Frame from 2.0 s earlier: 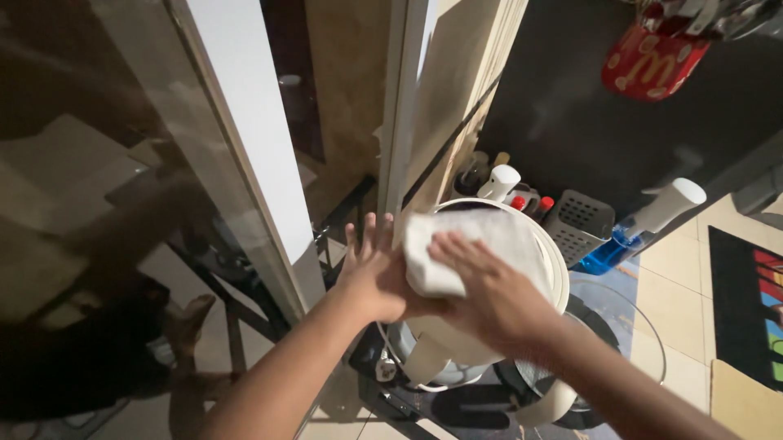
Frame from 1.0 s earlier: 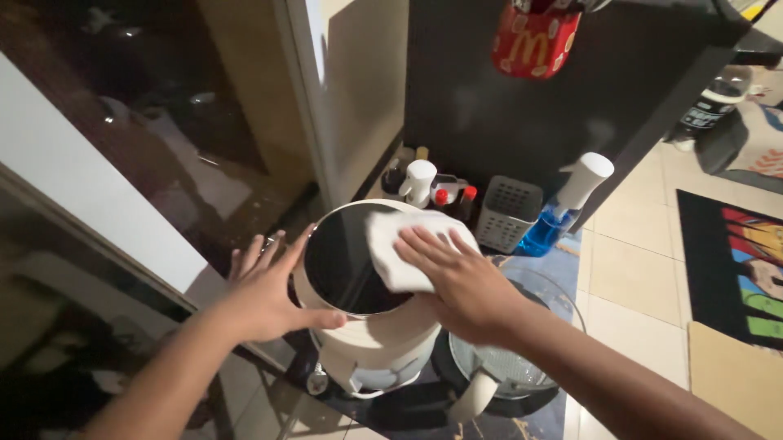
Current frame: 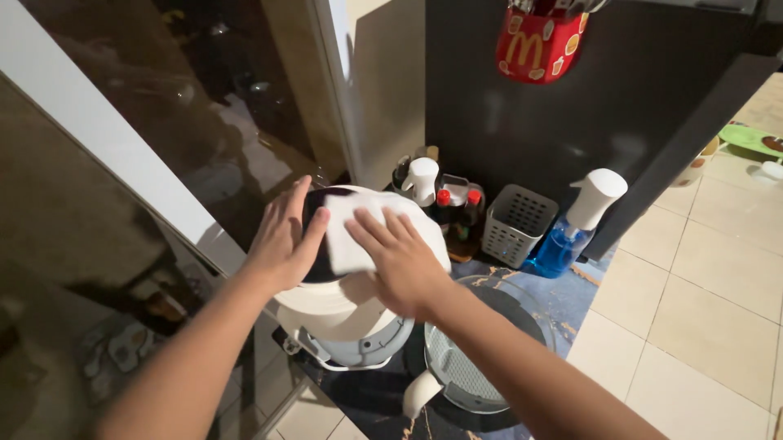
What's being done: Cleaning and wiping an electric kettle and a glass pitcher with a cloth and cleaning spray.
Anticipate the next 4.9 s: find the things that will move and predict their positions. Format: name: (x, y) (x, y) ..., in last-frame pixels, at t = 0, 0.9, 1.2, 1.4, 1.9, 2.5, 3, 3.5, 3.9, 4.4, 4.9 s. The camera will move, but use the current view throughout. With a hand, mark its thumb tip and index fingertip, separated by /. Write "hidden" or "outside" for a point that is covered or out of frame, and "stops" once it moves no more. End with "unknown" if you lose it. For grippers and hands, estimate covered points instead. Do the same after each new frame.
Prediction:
white cleaning cloth: (373, 232) (376, 220) (413, 264) (402, 230) (406, 230) (370, 281) (337, 304) (346, 299) (355, 302) (374, 269) (388, 238)
left hand: (324, 214)/(302, 177) (336, 226)/(309, 185) (336, 226)/(312, 187) (336, 225)/(307, 186) (340, 234)/(309, 192) (335, 232)/(303, 197) (331, 232)/(300, 198) (333, 235)/(304, 200) (334, 235)/(306, 200) (330, 232)/(305, 196) (325, 235)/(303, 199)
right hand: (371, 276)/(351, 220) (399, 249)/(390, 206) (405, 303)/(405, 265) (397, 263)/(407, 218) (404, 247)/(397, 241) (351, 306)/(392, 275) (314, 333)/(338, 282) (282, 302)/(371, 280) (280, 321)/(376, 282) (318, 288)/(396, 247) (372, 258)/(398, 226)

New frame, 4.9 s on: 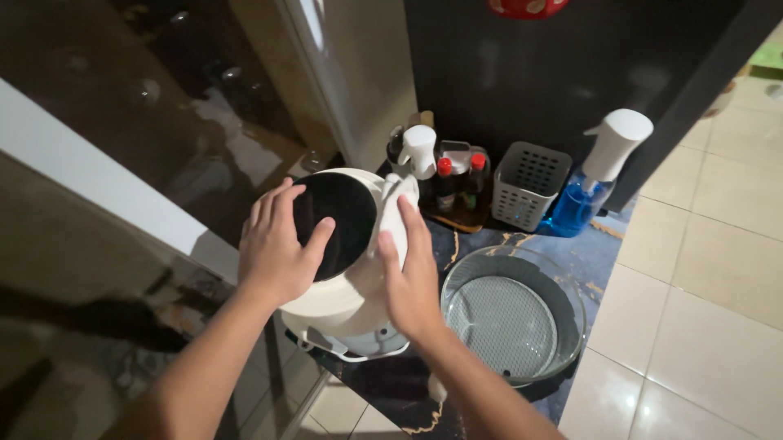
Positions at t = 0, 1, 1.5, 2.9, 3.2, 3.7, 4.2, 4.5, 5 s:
white cleaning cloth: (395, 218) (391, 216) (394, 218) (392, 225) (395, 224) (404, 228) (407, 252) (417, 251) (396, 278)
right hand: (381, 241)/(406, 203) (376, 232)/(388, 203) (374, 252)/(392, 205) (376, 255)/(394, 209) (365, 248)/(401, 197) (405, 259)/(408, 207) (403, 290)/(401, 228) (404, 284)/(408, 244) (386, 322)/(401, 264)

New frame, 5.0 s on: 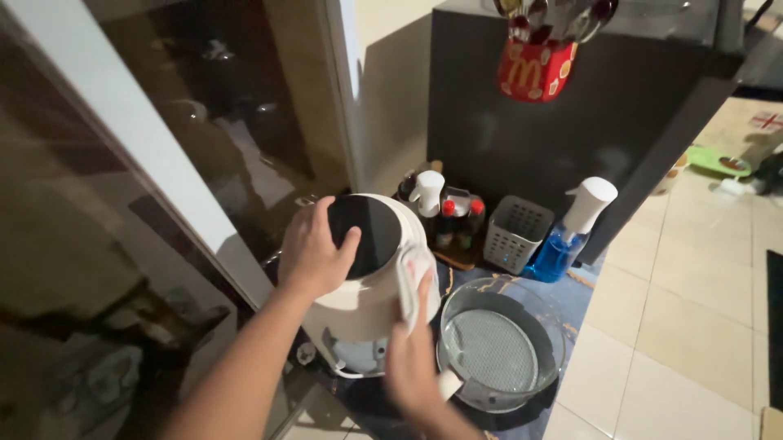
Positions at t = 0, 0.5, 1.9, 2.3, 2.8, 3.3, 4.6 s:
white cleaning cloth: (415, 281) (391, 424) (687, 352) (655, 337) (572, 318) (567, 310) (546, 295)
glass pitcher with white handle: (500, 341) (500, 341) (548, 328) (550, 335) (543, 332) (529, 326) (523, 329)
left hand: (353, 230)/(328, 196) (338, 306)/(314, 283) (537, 285)/(526, 301) (542, 294)/(530, 310) (538, 287)/(528, 305) (523, 294)/(516, 314) (520, 299)/(515, 315)
right hand: (402, 318)/(420, 270) (430, 387)/(423, 381) (747, 323)/(704, 321) (683, 313)/(647, 311) (554, 367)/(558, 299) (555, 350)/(554, 289) (527, 332)/(530, 273)

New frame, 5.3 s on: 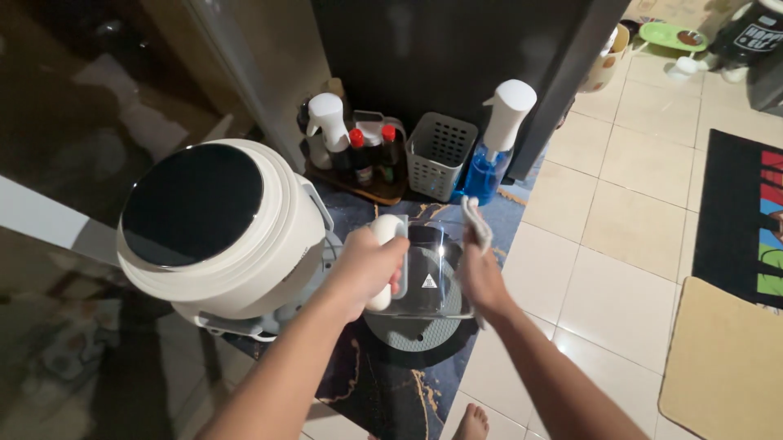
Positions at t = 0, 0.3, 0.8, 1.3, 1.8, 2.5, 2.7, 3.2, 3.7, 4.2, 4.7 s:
white cleaning cloth: (477, 238) (468, 247) (475, 274) (492, 250) (563, 215) (496, 213) (500, 206) (493, 238) (541, 256) (525, 255) (537, 246)
glass pitcher with white handle: (422, 271) (425, 265) (440, 277) (540, 250) (506, 256) (524, 254) (497, 239) (520, 296) (478, 261) (498, 274) (473, 265)
left hand: (405, 245)/(402, 257) (404, 241)/(401, 253) (410, 257)/(405, 265) (430, 250)/(419, 251) (391, 173)/(398, 161) (387, 122)/(404, 130) (407, 149)/(414, 144) (455, 171)/(433, 185) (370, 234)/(361, 225) (420, 265)/(415, 274) (430, 247)/(429, 257)
right hand: (466, 236)/(467, 221) (463, 260)/(468, 255) (482, 244)/(457, 252) (534, 207)/(490, 209) (626, 184)/(570, 182) (546, 157)/(500, 171) (548, 142)/(500, 159) (548, 183)/(498, 197) (587, 233)/(551, 228) (560, 220)/(529, 215) (564, 221)/(525, 222)

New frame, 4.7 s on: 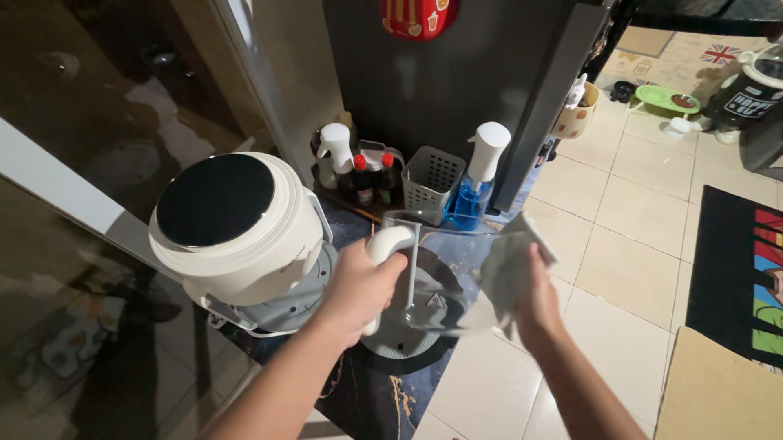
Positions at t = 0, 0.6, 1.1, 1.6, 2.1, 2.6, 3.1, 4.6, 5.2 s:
white cleaning cloth: (511, 271) (480, 269) (503, 321) (497, 308) (454, 264) (501, 287) (520, 320) (448, 278) (441, 288)
glass pitcher with white handle: (443, 276) (419, 279) (430, 283) (426, 290) (409, 288) (435, 287) (407, 318) stops
left hand: (407, 258)/(406, 267) (380, 267)/(380, 275) (389, 276)/(389, 281) (393, 286)/(391, 291) (372, 276)/(345, 265) (471, 294)/(445, 295) (337, 247)/(343, 286) (374, 274)/(360, 274) (366, 264)/(355, 266)
right hand: (534, 249)/(503, 250) (513, 247)/(488, 251) (538, 291)/(514, 293) (514, 283)/(492, 285) (451, 283)/(455, 250) (515, 285)/(501, 276) (548, 301)/(534, 300) (434, 279)/(433, 253) (436, 296)/(428, 299)

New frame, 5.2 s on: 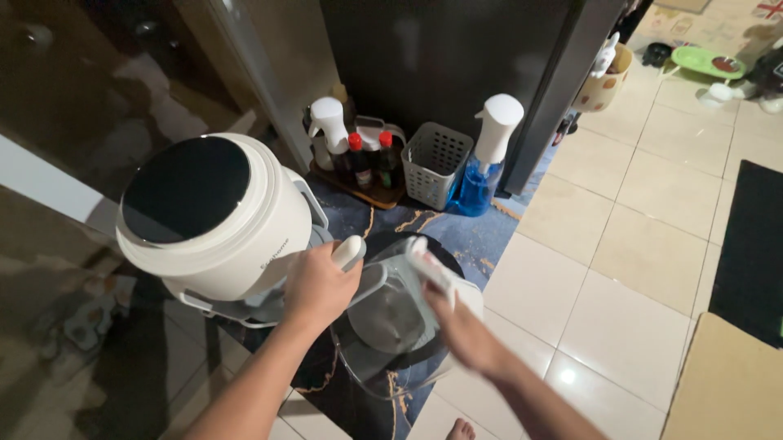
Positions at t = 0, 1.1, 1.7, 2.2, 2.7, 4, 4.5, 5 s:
white cleaning cloth: (443, 279) (462, 306) (478, 316) (459, 320) (407, 285) (469, 288) (492, 228) (469, 252)
glass pitcher with white handle: (401, 318) (404, 316) (410, 320) (408, 309) (377, 329) (410, 321) (451, 224) (509, 226)
left hand: (361, 255)/(349, 256) (367, 249)/(351, 252) (361, 257)/(345, 262) (363, 264)/(350, 266) (367, 273)/(355, 266) (384, 264)/(369, 258) (333, 202)/(337, 219) (445, 182)/(429, 196)
right hand: (437, 288)/(430, 288) (468, 318)/(455, 301) (500, 319)/(482, 318) (457, 330)/(469, 304) (411, 307)/(411, 262) (477, 249)/(456, 263) (526, 203)/(495, 200) (506, 228)/(473, 231)

